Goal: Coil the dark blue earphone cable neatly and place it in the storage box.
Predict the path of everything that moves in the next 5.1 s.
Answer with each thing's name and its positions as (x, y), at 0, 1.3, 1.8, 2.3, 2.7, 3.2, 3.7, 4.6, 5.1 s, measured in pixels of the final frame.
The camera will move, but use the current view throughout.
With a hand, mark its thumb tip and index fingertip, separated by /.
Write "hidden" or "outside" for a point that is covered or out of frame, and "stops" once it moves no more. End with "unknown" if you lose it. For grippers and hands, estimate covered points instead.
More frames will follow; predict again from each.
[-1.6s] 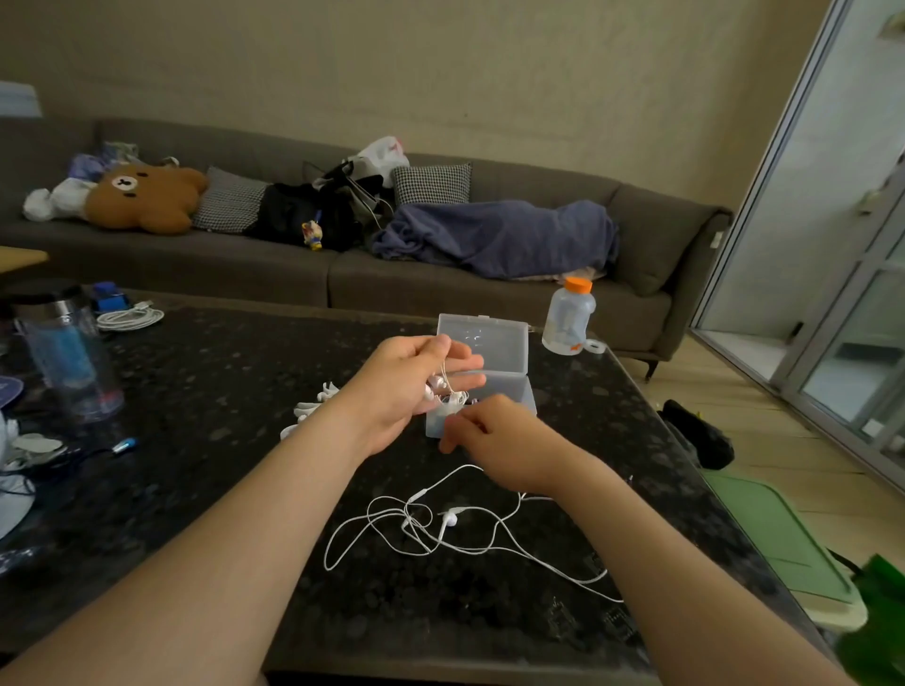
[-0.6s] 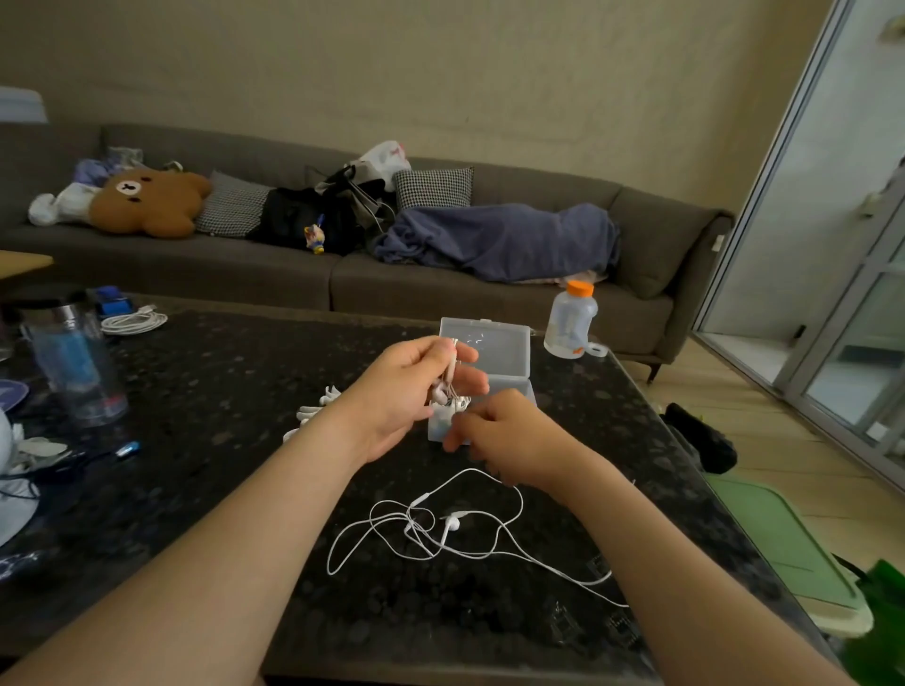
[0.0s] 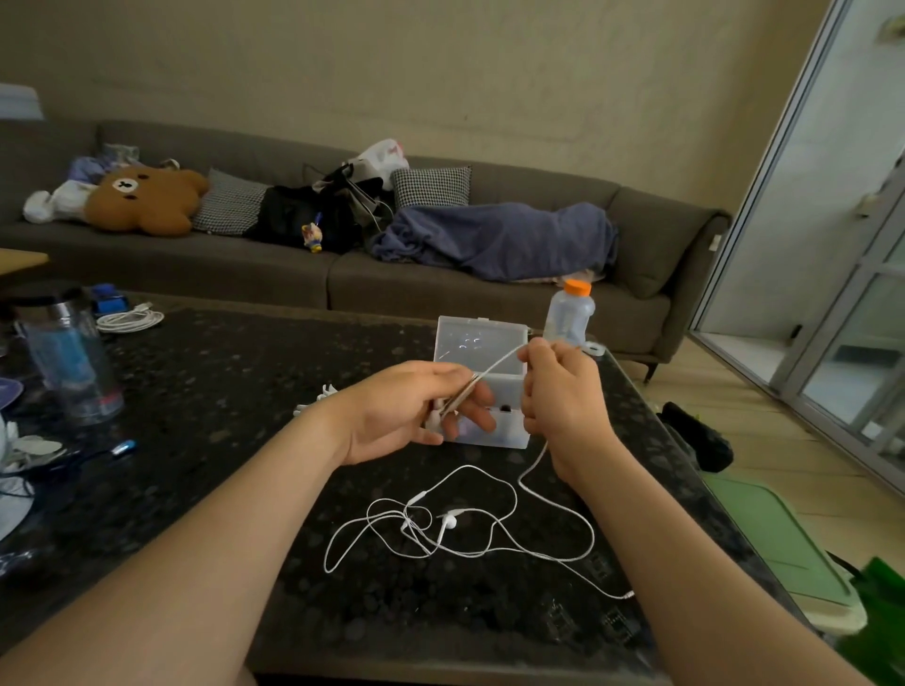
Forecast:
white wired earphones: (455, 402) (463, 390) (459, 395) (470, 376) (449, 358) (455, 398) (452, 360) (424, 366) (425, 356)
left hand: (468, 371)/(489, 401) (476, 388)/(498, 381) (462, 398)/(481, 401) (484, 356)/(495, 378) (449, 344)/(463, 353) (472, 380)/(489, 409) (453, 346)/(473, 357) (417, 345)/(417, 362) (411, 317)/(439, 338)
right hand: (532, 349)/(515, 359) (484, 399)/(476, 425) (474, 379)/(464, 412) (500, 360)/(492, 381) (458, 432)/(450, 449) (495, 371)/(481, 394) (467, 415)/(449, 424) (439, 360)/(432, 358) (431, 333)/(432, 331)

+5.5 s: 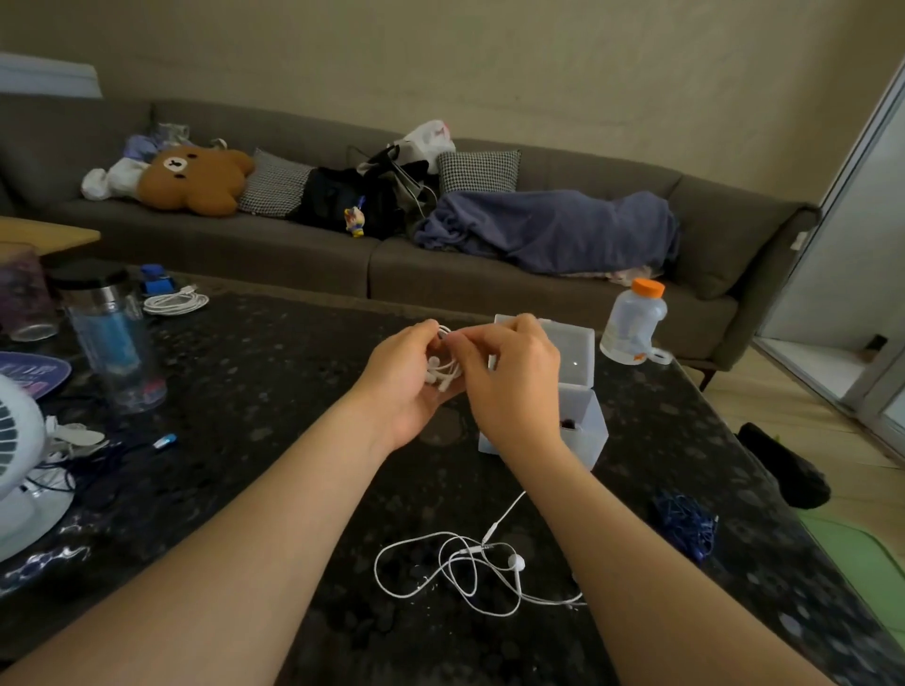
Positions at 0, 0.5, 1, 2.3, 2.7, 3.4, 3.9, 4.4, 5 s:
white wired earphones: (441, 361) (376, 367) (382, 359) (415, 370) (452, 387) (436, 379) (461, 382) (506, 399) (512, 403)
white plastic clip: hidden hidden hidden (453, 431) (493, 405) (481, 376) (504, 368) (545, 367) (559, 374)
white plastic clip: hidden hidden hidden (464, 457) (476, 439) (427, 485) stops
left hand: (432, 327)/(458, 338) (360, 329)/(379, 333) (367, 324)/(385, 338) (398, 343)/(415, 349) (440, 355)/(448, 363) (418, 354)/(432, 369) (449, 354)/(472, 369) (495, 358)/(510, 379) (508, 364)/(529, 380)
right hand: (457, 336)/(455, 330) (384, 431)/(372, 419) (388, 435)/(393, 436) (446, 398)/(456, 422) (509, 396)/(495, 389) (484, 350)/(482, 358) (507, 380)/(508, 359) (538, 375)/(543, 338) (536, 381)/(552, 342)

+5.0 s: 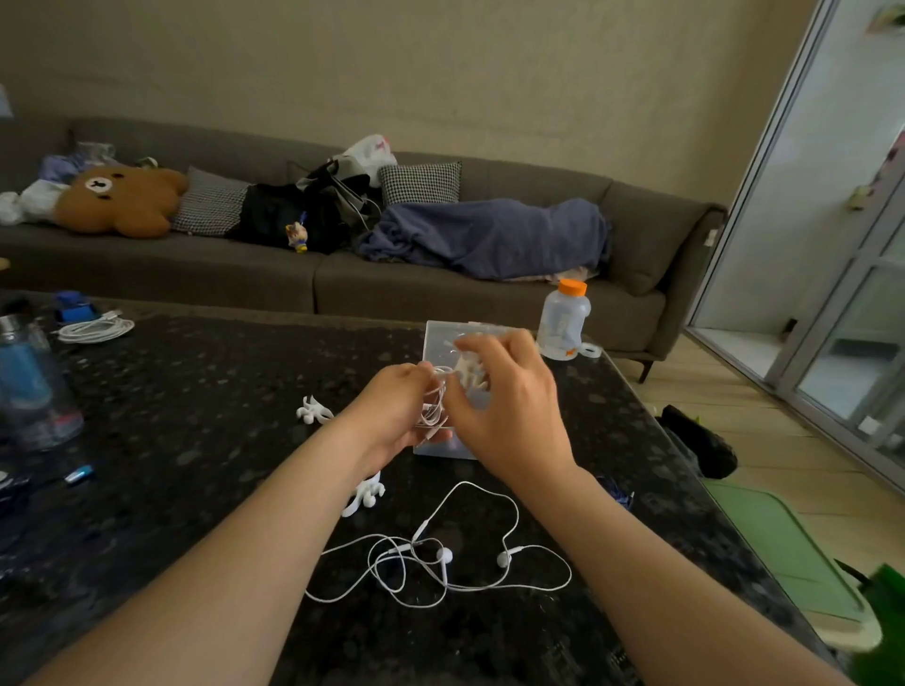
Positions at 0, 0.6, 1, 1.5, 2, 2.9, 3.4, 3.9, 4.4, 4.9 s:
white wired earphones: (434, 403) (447, 371) (468, 367) (465, 365) (463, 371) (476, 374) (482, 387) (473, 415) stops
white wired earphones: (419, 557) (419, 557) (419, 557) (419, 557) (419, 557) (419, 557) (419, 557) (419, 557) (430, 551) (447, 488)
white plastic clip: (470, 372) (472, 377) (481, 370) (476, 356) (468, 355) (481, 366) (481, 381) (481, 410) stops
left hand: (427, 367)/(450, 381) (447, 348)/(452, 365) (470, 357)/(467, 363) (484, 351)/(479, 349) (452, 336)/(469, 344) (464, 341)/(473, 349) (493, 384)/(473, 376) (468, 403)/(467, 391) (458, 526)/(434, 515) (449, 476)/(453, 495)
right hand: (449, 380)/(462, 342) (457, 382)/(447, 370) (466, 370)/(490, 321) (468, 394)/(470, 335) (493, 370)/(480, 340) (493, 394)/(489, 369) (488, 413)/(482, 405) (514, 402)/(510, 395) (506, 505)/(511, 495) (552, 350)/(538, 354)

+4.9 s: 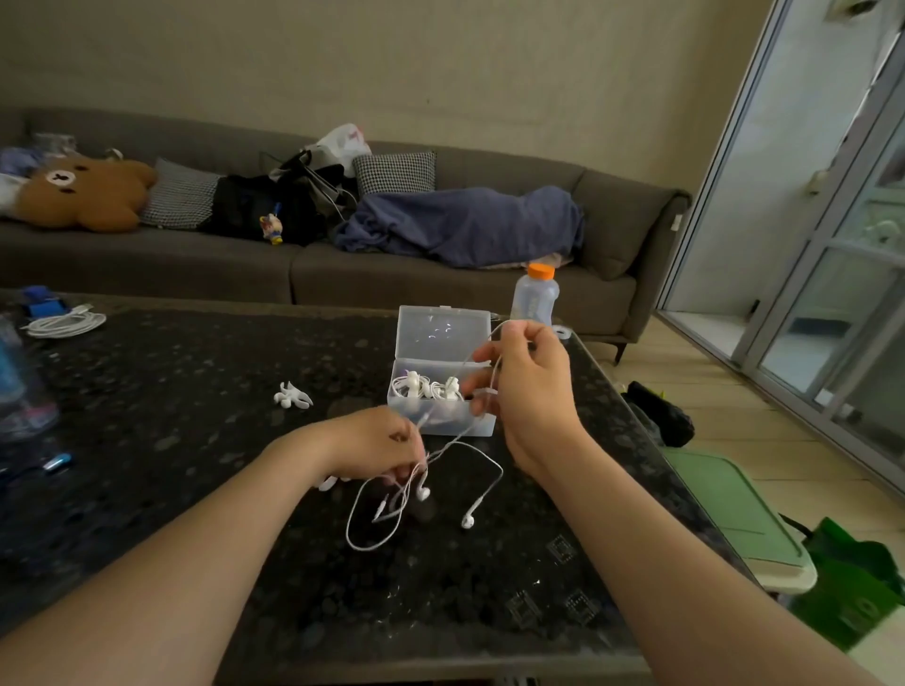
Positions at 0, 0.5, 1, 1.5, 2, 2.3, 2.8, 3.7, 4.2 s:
white wired earphones: (421, 463) (408, 402) (426, 394) (415, 463) (437, 398) (434, 394) (446, 369) (437, 433) (428, 457)
left hand: (419, 448)/(423, 466) (349, 349)/(372, 356) (314, 336)/(333, 332) (340, 326)/(367, 334) (328, 358)/(338, 368) (343, 359)/(338, 377) (351, 380)/(330, 410) (398, 498)/(414, 507) (468, 389)/(474, 399)
right hand: (508, 324)/(496, 329) (506, 375)/(509, 376) (568, 428)/(557, 413) (488, 367)/(476, 375) (562, 408)/(571, 413) (560, 401)/(568, 395) (579, 349)/(562, 357) (507, 344)/(486, 329) (497, 354)/(474, 332)

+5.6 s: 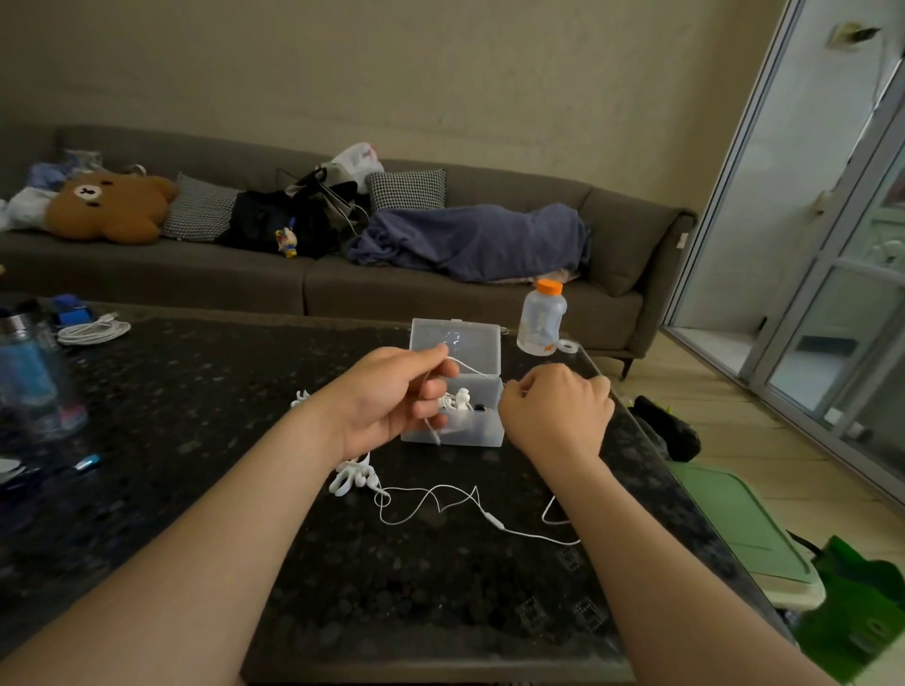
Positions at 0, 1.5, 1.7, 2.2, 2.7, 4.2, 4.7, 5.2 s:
white wired earphones: (467, 498) (468, 500) (471, 504) (474, 497) (454, 470) (450, 427) (467, 394) (448, 378)
left hand: (446, 353)/(458, 376) (443, 366)/(456, 396) (458, 377)/(474, 411) (432, 347)/(457, 362) (457, 366)/(483, 391) (451, 376)/(459, 411) (454, 373)/(473, 410) (440, 350)/(466, 368)
right hand: (524, 380)/(526, 404) (455, 376)/(451, 404) (509, 349)/(497, 362) (439, 419)/(430, 447) (508, 358)/(490, 381) (451, 418)/(443, 433) (507, 371)/(502, 368) (452, 396)/(446, 425)

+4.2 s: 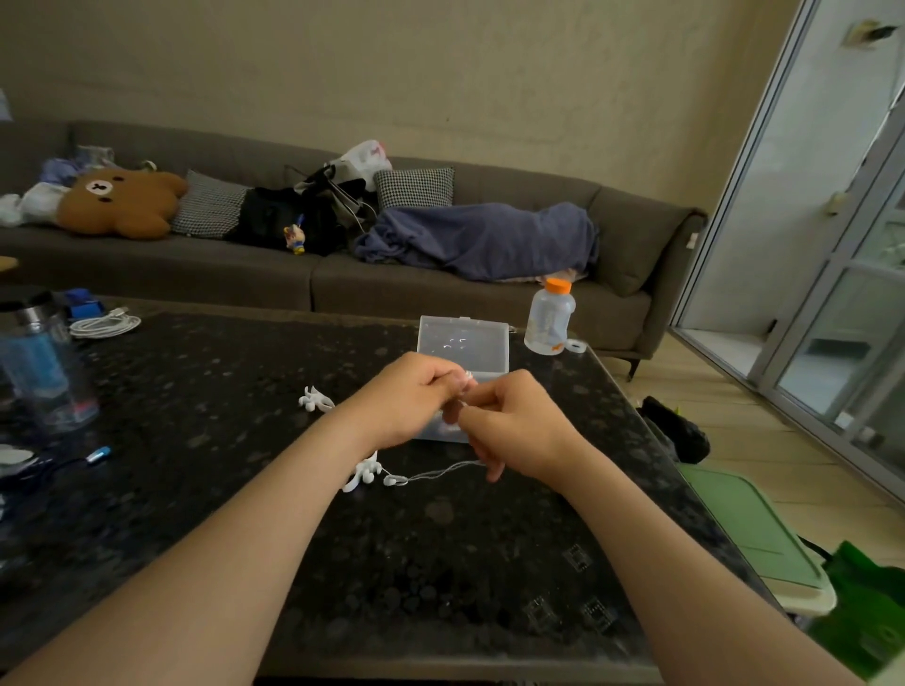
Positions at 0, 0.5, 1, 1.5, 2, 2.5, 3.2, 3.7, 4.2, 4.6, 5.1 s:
white wired earphones: (460, 424) (477, 391) (458, 375) (473, 384) (423, 356) (415, 356) (429, 344) (441, 354) (451, 362) (455, 392) (460, 403)
left hand: (461, 373)/(468, 408) (464, 370)/(483, 407) (451, 346)/(476, 365) (468, 362)/(496, 394) (405, 316)/(442, 319) (438, 371)/(422, 348) (445, 379)/(435, 349) (455, 384)/(449, 360) (464, 398)/(464, 371) (465, 367)/(467, 382) (467, 366)/(466, 394)
right hand: (460, 415)/(452, 431) (517, 369)/(512, 366) (462, 393)/(455, 422) (502, 366)/(492, 380) (451, 413)/(436, 433) (462, 401)/(449, 393) (466, 379)/(473, 355) (462, 390)/(452, 389) (469, 383)/(472, 406) (474, 405)/(456, 402) (445, 413)/(444, 385)

